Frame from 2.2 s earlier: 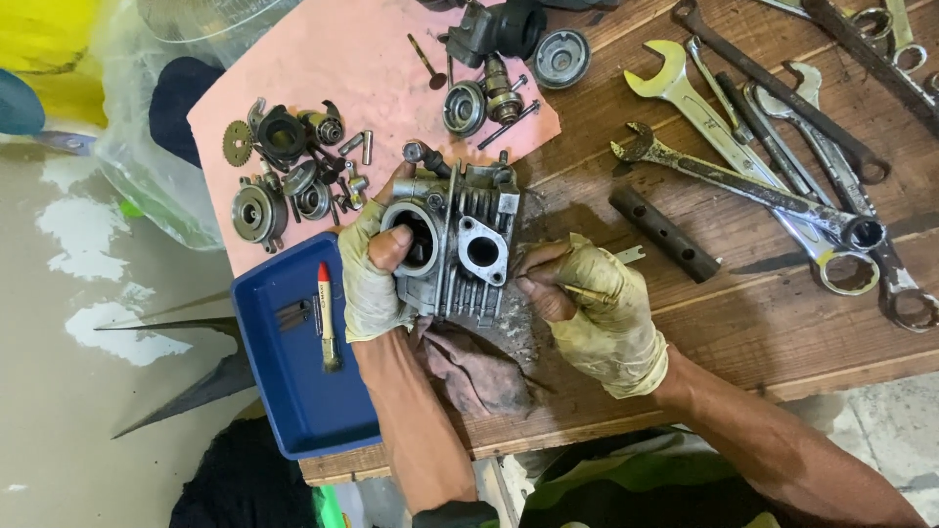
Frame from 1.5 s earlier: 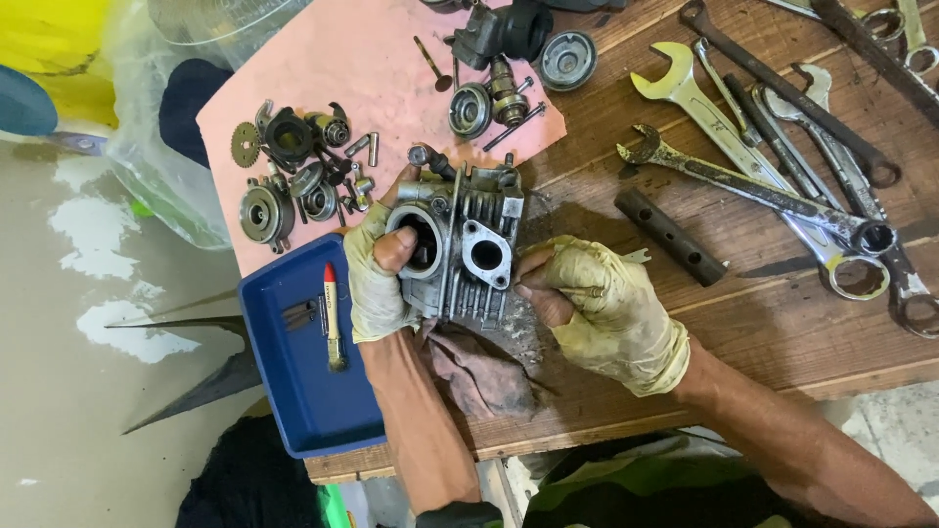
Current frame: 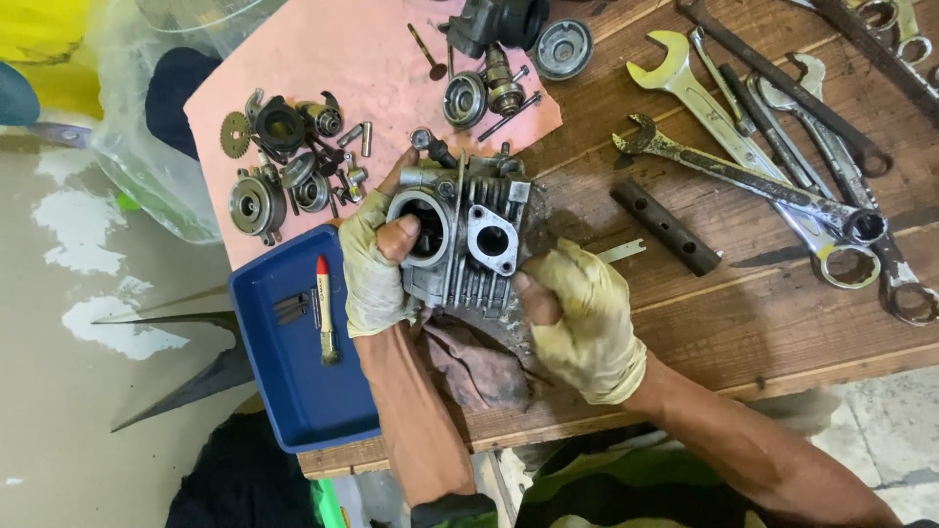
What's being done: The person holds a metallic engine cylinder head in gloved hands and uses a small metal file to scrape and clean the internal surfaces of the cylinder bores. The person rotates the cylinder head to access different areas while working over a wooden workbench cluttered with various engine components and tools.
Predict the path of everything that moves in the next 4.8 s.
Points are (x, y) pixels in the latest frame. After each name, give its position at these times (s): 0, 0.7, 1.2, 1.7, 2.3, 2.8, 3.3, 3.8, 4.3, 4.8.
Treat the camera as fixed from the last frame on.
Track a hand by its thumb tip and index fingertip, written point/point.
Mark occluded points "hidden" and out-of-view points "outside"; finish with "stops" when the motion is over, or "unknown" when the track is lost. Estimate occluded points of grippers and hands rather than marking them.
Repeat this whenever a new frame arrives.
small thin metal file: hidden hidden (561, 297) (541, 333) hidden hidden (550, 335) (562, 307) (577, 274) (557, 292)
left hand: (423, 226)/(408, 172) (413, 208)/(397, 162) (406, 219)/(397, 167) (413, 217)/(401, 168) (412, 214)/(398, 170) (406, 224)/(396, 179) (414, 211)/(403, 161) (415, 217)/(399, 171) (421, 223)/(403, 174) (424, 222)/(405, 170)
right hand: (523, 279)/(518, 292) (527, 273)/(544, 281) (514, 282)/(521, 269) (514, 299)/(513, 274) (519, 294)/(523, 280) (518, 282)/(517, 272) (533, 295)/(534, 285) (558, 273)/(541, 263) (538, 278)/(543, 278) (532, 283)/(536, 288)

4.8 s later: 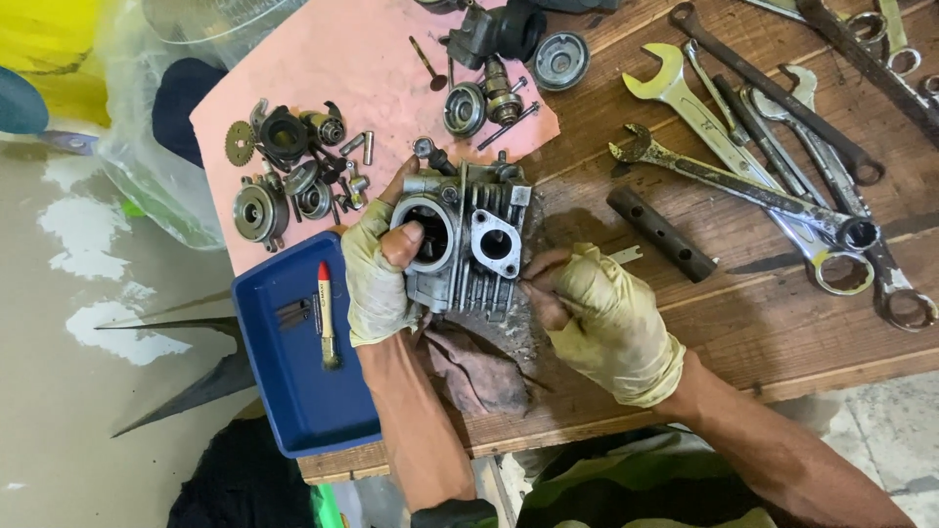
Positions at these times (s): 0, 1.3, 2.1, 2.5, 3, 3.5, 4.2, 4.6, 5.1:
right hand: (531, 288)/(534, 292) (535, 277)/(529, 288) (548, 284)/(546, 302) (522, 288)/(529, 296) (566, 302)/(518, 297) (516, 312)/(506, 301) (546, 313)/(538, 282) (552, 288)/(538, 286) (562, 283)/(550, 280)

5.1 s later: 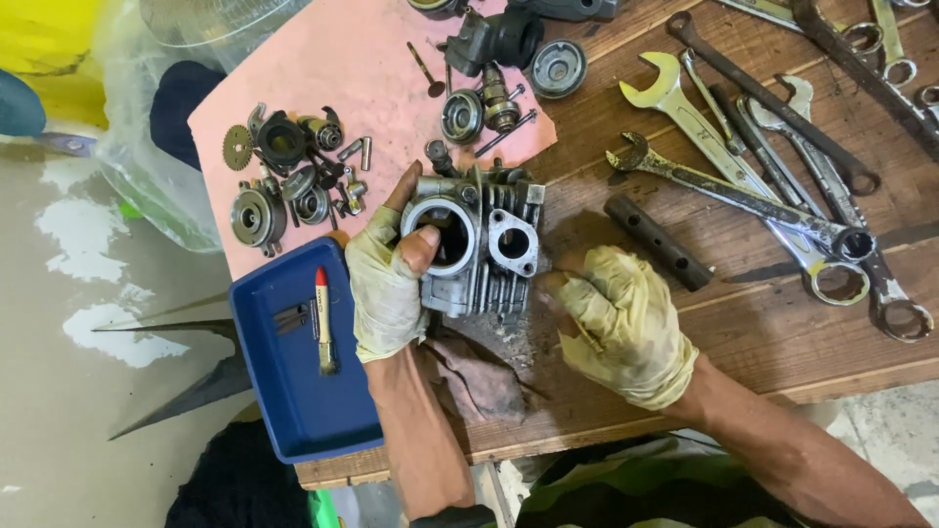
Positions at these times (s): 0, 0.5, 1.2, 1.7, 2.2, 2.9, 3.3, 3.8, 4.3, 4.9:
small thin metal file: hidden hidden (643, 280) (663, 261) (640, 283) (636, 320) (566, 286) hidden hidden hidden
right hand: (560, 289)/(548, 287) (565, 305)/(549, 282) (605, 274)/(615, 258) (600, 270)/(633, 230) (607, 292)/(610, 271) (614, 332)/(616, 325) (553, 298)/(550, 272) (512, 273)/(476, 263) (527, 272)/(499, 277) (572, 306)/(535, 253)

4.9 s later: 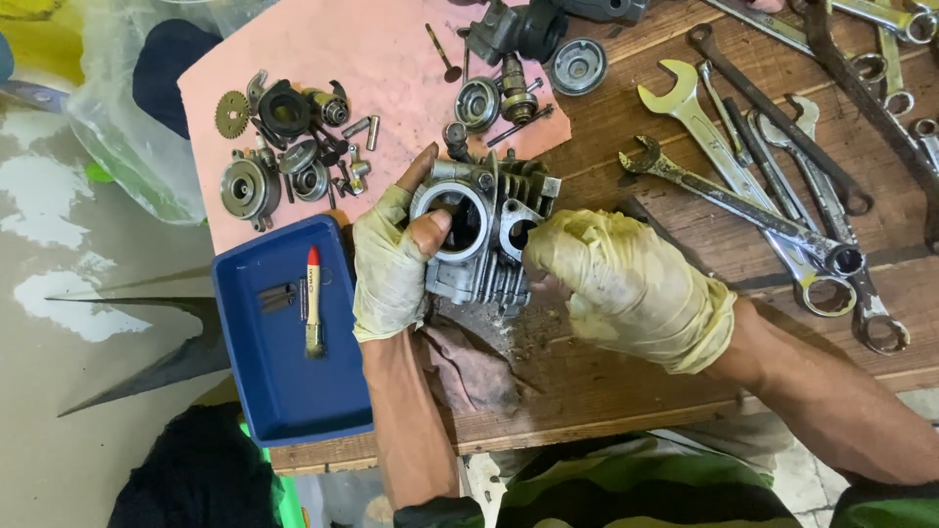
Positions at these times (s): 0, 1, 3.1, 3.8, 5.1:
right hand: (577, 300)/(545, 244) (540, 290)/(523, 268) (505, 275)/(535, 293) (525, 279)/(503, 274) (590, 218)/(584, 221)

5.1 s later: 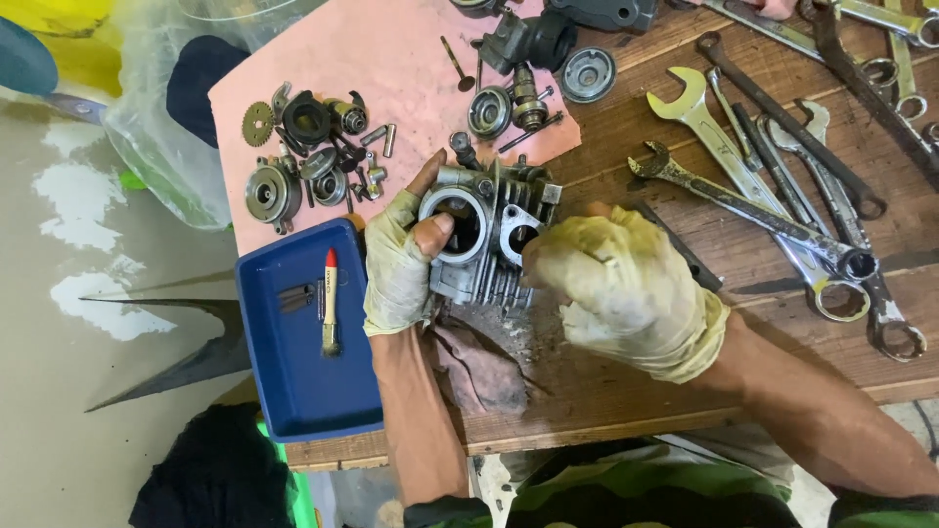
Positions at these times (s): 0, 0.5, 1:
right hand: (598, 222)/(590, 225) (561, 244)/(584, 279) (555, 272)/(537, 271)

